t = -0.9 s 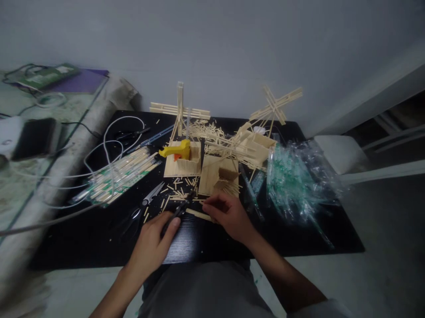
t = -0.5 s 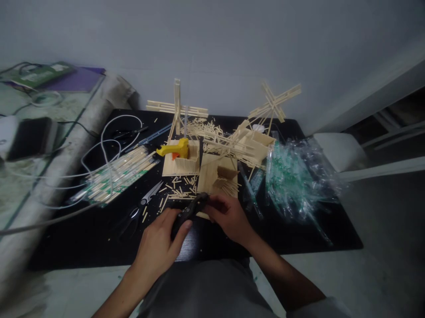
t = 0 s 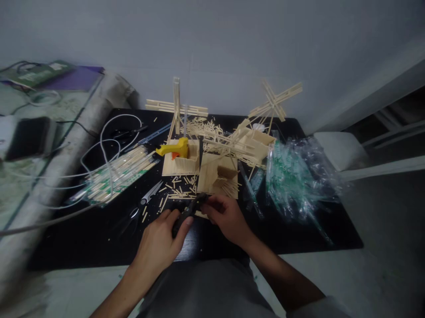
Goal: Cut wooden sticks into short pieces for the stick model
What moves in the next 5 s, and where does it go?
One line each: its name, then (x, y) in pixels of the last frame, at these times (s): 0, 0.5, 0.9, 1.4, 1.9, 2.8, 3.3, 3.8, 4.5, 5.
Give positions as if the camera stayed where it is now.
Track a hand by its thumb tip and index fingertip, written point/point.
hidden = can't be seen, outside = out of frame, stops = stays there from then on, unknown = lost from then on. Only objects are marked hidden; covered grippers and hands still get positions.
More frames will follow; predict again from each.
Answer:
black cutting shears: (187, 213) (183, 210) (186, 212) (186, 213) (187, 213) (142, 212) (86, 210) (89, 210) (139, 198) (128, 191)
thin wooden stick: (198, 200) (198, 200) hidden hidden hidden (191, 218) (153, 213) (155, 214) (173, 214) (180, 198)
flat strip of wooden sticks: (201, 215) (201, 215) (201, 215) (201, 215) (201, 215) (201, 215) (199, 217) (199, 217) (191, 219) (204, 207)
left hand: (187, 217)/(182, 222) (182, 214)/(178, 229) (185, 219)/(177, 216) (185, 219)/(178, 225) (187, 220)/(177, 222) (163, 221)/(162, 220) (128, 205)/(121, 212) (127, 205)/(121, 213) (159, 202)/(152, 210) (151, 199)/(146, 206)
right hand: (198, 205)/(203, 211) (198, 204)/(200, 212) (200, 202)/(201, 211) (199, 202)/(202, 213) (201, 201)/(203, 216) (215, 207)/(220, 213) (208, 220)/(204, 220) (208, 221)/(205, 221) (203, 222)/(201, 223) (212, 214)/(210, 215)

